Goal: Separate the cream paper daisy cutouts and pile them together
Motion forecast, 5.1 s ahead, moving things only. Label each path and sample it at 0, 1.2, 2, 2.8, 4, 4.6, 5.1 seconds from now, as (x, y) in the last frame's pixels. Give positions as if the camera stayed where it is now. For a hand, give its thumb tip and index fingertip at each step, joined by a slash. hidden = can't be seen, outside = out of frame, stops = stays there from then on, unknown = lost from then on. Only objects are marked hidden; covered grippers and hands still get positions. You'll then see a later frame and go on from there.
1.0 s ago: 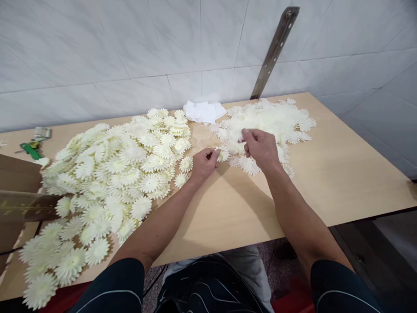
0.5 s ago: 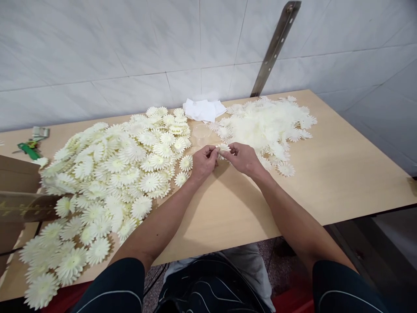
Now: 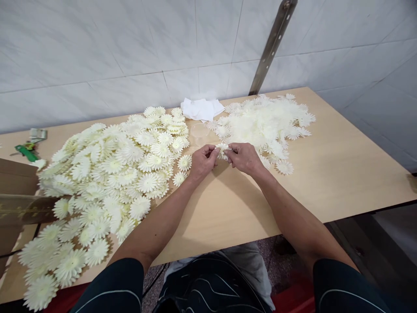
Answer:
left hand: (222, 147)/(218, 151) (219, 143)/(216, 151) (219, 144)/(215, 151) (219, 145)/(219, 150) (220, 145)/(218, 151) (216, 141)/(214, 150) (214, 141)/(213, 150)
right hand: (225, 151)/(229, 159) (224, 144)/(230, 147) (266, 111)/(265, 120) (227, 139)/(232, 144) (217, 148)/(230, 157) (224, 144)/(231, 153) (224, 144)/(234, 154)

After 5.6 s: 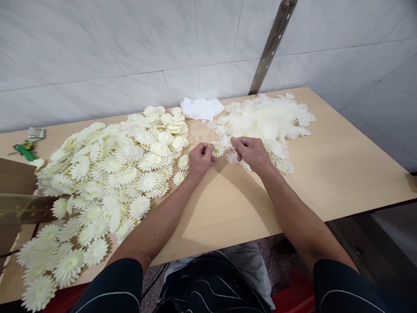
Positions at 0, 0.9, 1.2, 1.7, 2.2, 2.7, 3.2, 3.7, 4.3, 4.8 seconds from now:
left hand: (215, 141)/(212, 150) (224, 147)/(219, 149) (220, 149)/(217, 149) (216, 150)/(216, 151) (221, 147)/(218, 150) (223, 147)/(219, 154) (222, 148)/(217, 152) (220, 147)/(215, 141) (221, 143)/(217, 149) (221, 142)/(216, 150)
right hand: (227, 136)/(239, 152) (224, 141)/(230, 153) (224, 142)/(231, 155) (229, 137)/(231, 149) (241, 130)/(242, 131) (225, 145)/(229, 153) (222, 142)/(228, 150) (260, 123)/(264, 115) (214, 148)/(228, 155) (221, 146)/(231, 156)

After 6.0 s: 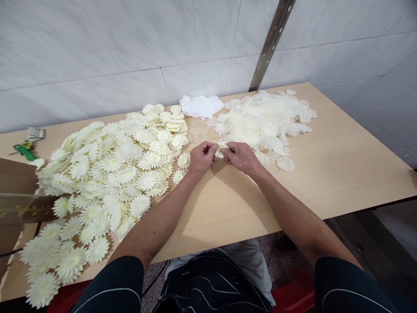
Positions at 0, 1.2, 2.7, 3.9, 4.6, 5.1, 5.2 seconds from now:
stack of cream paper daisy cutouts: (220, 150) (220, 148) (218, 147) (219, 155) (216, 154) (216, 157) (214, 156)
right hand: (218, 149)/(228, 156) (221, 145)/(232, 156) (223, 142)/(228, 147) (227, 132)/(236, 150) (225, 137)/(231, 146) (223, 136)/(229, 144) (224, 135)/(230, 143)

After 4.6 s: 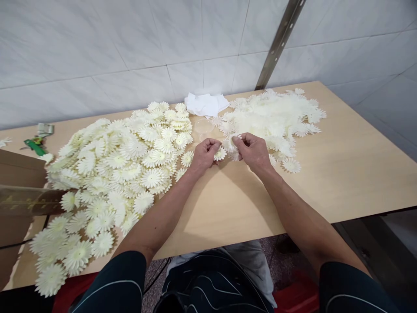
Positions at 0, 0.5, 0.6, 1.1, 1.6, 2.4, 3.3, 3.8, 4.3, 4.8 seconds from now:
right hand: (230, 136)/(236, 146) (228, 135)/(234, 143) (229, 134)/(235, 142) (224, 139)/(230, 146) (232, 135)/(239, 139) (229, 137)/(242, 147) (231, 134)/(237, 147) (226, 137)/(233, 151) (228, 136)/(232, 151) (238, 130)/(242, 145)

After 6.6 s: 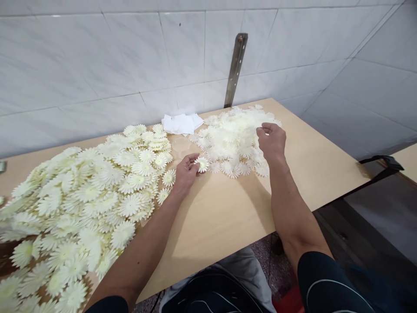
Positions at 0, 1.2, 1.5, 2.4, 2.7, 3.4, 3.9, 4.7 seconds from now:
stack of cream paper daisy cutouts: (202, 163) (202, 165) (202, 166) (207, 164) (213, 160) (212, 156) stops
left hand: (203, 162)/(198, 155) (205, 161)/(200, 158) (206, 161)/(201, 158) (210, 160)/(205, 158) (215, 154)/(209, 154) (210, 150)/(207, 153) (210, 148)/(208, 152) (214, 150)/(212, 160)

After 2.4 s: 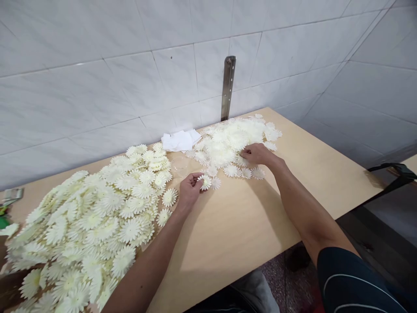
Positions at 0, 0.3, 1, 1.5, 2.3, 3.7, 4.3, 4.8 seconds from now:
stack of cream paper daisy cutouts: (205, 182) (211, 178) (210, 174) (211, 173) (212, 174) (214, 176) (212, 172) (212, 171)
left hand: (208, 179)/(203, 175) (213, 172)/(208, 171) (207, 168)/(205, 171) (207, 167)/(206, 169) (211, 169)/(210, 178) stops
right hand: (242, 155)/(246, 159) (245, 152)/(246, 155) (206, 170)/(214, 173) (207, 166)/(220, 176) (211, 168)/(222, 179) (207, 169)/(222, 180) (213, 164)/(224, 175) (223, 158)/(229, 164)

